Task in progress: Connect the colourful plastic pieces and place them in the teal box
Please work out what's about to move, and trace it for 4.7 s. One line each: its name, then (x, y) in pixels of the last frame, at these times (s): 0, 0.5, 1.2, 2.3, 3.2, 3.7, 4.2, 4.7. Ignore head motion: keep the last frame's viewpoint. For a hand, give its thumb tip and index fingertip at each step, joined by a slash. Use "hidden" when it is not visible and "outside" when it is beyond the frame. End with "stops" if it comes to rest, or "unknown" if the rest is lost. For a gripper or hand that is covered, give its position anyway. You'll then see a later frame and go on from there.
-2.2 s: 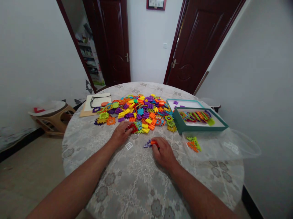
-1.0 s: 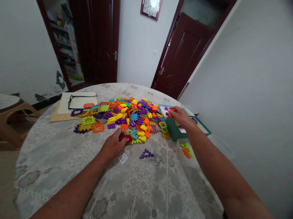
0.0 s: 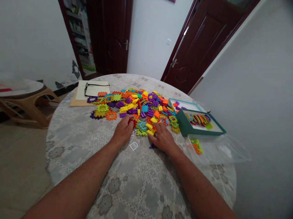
pair of yellow ridged blocks: (150, 130) (149, 130) (151, 128) (178, 103) (178, 103) (178, 103) hidden hidden
orange and yellow ridged blocks: (157, 123) (157, 123) (157, 123) (157, 123) (155, 123) (161, 126) (183, 97) hidden
right hand: (151, 134)/(152, 124) (152, 133)/(152, 129) (154, 131)/(153, 128) (187, 95)/(189, 95) (156, 128)/(154, 123) (163, 130)/(161, 126) (188, 100)/(189, 96) (161, 133)/(155, 129)

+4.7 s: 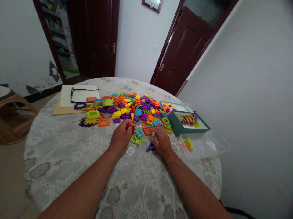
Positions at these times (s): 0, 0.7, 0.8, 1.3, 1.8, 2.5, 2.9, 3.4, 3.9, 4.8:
red gear piece: (130, 128) (132, 127) (132, 128) (136, 131) (140, 137) (142, 138) (132, 126) (128, 124) (138, 133) (146, 138)
light blue gear piece: (139, 132) (139, 132) (139, 133) (141, 136) (152, 132) (147, 137) hidden hidden hidden (146, 135)
lime triangle piece: (140, 141) (140, 141) (140, 141) (143, 138) (146, 135) (147, 135) (147, 135) (148, 133) (150, 131) (153, 136)
left hand: (131, 127)/(132, 122) (132, 127)/(131, 124) (133, 127)/(132, 125) (137, 131)/(134, 129) (141, 137)/(138, 135) (143, 140)/(141, 136) (135, 127)/(132, 123) (130, 124)/(127, 124) (139, 134)/(140, 130) (146, 140)/(147, 134)
right hand: (156, 135)/(150, 132) (141, 143)/(138, 133) (140, 142)/(139, 135) (143, 142)/(142, 135) (152, 133)/(151, 134) (151, 142)/(144, 134) (151, 139)/(147, 130) (144, 142)/(139, 135) (155, 135)/(152, 135) (149, 141)/(146, 136)

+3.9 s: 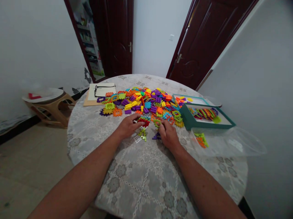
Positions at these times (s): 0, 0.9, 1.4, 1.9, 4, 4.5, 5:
red gear piece: (144, 122) (151, 128) (195, 104) hidden hidden hidden hidden
light blue gear piece: hidden (152, 125) (196, 106) hidden hidden hidden hidden
lime triangle piece: (157, 123) (161, 127) (163, 130) stops
lime square frame piece: (109, 106) (109, 106) (109, 106) (109, 106) hidden (112, 106) (128, 115)
left hand: (145, 123)/(146, 120) (151, 130)/(153, 124) (145, 123)/(145, 121) (145, 123)/(145, 122) (119, 111)/(115, 104) (118, 107)/(111, 102) (134, 117)/(132, 113)
right hand: (161, 126)/(158, 126) (154, 131)/(152, 126) (197, 104)/(199, 103) unknown

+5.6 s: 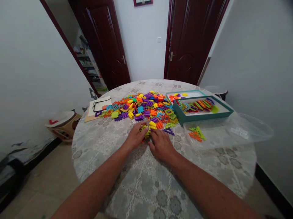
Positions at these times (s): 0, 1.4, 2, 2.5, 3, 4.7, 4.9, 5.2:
lime square frame piece: (146, 129) (146, 147) (140, 140) (134, 130) (133, 128) hidden hidden hidden
lime gear piece: hidden (146, 138) (144, 135) (141, 135) stops
yellow, purple and orange ridged blocks: (152, 125) (149, 131) (149, 131) (149, 131) (149, 134) (172, 91) (168, 95) (168, 95)
left hand: (148, 128)/(148, 123) (147, 140)/(147, 131) (140, 139)/(146, 131) (134, 129)/(138, 126) (137, 126)/(138, 125) (138, 127)/(139, 127) stops
right hand: (150, 143)/(149, 136) (161, 130)/(156, 126) (157, 136)/(153, 133) (158, 128)/(155, 127) (150, 146)/(150, 142) (177, 83)/(181, 81) unknown

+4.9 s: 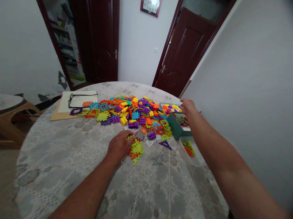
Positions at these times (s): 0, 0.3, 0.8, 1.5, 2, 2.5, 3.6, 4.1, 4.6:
lime square frame piece: hidden hidden hidden (136, 148) (151, 134) (153, 134) (153, 136) stops
orange square frame piece: (134, 155) (134, 155) (134, 155) (135, 157) hidden hidden (144, 143) (144, 147) (145, 149)
dark purple gear piece: hidden hidden hidden hidden (139, 148) (138, 148) (140, 145) (141, 148) (144, 152)
lime gear piece: (137, 147) (137, 147) (137, 147) (136, 150) (146, 139) (147, 139) (145, 143) (143, 146) (145, 147)
purple ridged block: (152, 135) (152, 135) (156, 137) (177, 110) stops
left hand: (133, 137)/(133, 136) (133, 137)/(134, 137) (133, 137)/(134, 136) (132, 141)/(136, 137) (139, 146)/(143, 135) (136, 149)/(146, 137) (140, 148)/(144, 141) (142, 152)/(146, 148) (142, 153)/(144, 151)

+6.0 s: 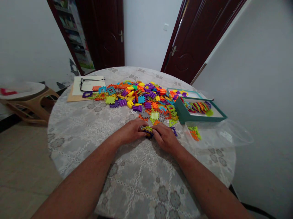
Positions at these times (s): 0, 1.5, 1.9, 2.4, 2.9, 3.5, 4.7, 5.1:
lime square frame piece: (155, 116) (155, 116) (155, 116) (153, 117) (156, 122) (160, 123) (151, 127) (155, 128)
right hand: (153, 131)/(149, 131) (155, 129)/(153, 130) (156, 129)/(153, 127) (156, 125)/(153, 119) (158, 126)/(160, 125) (158, 127)/(155, 121) (152, 132)/(149, 129) (149, 135)/(149, 129)

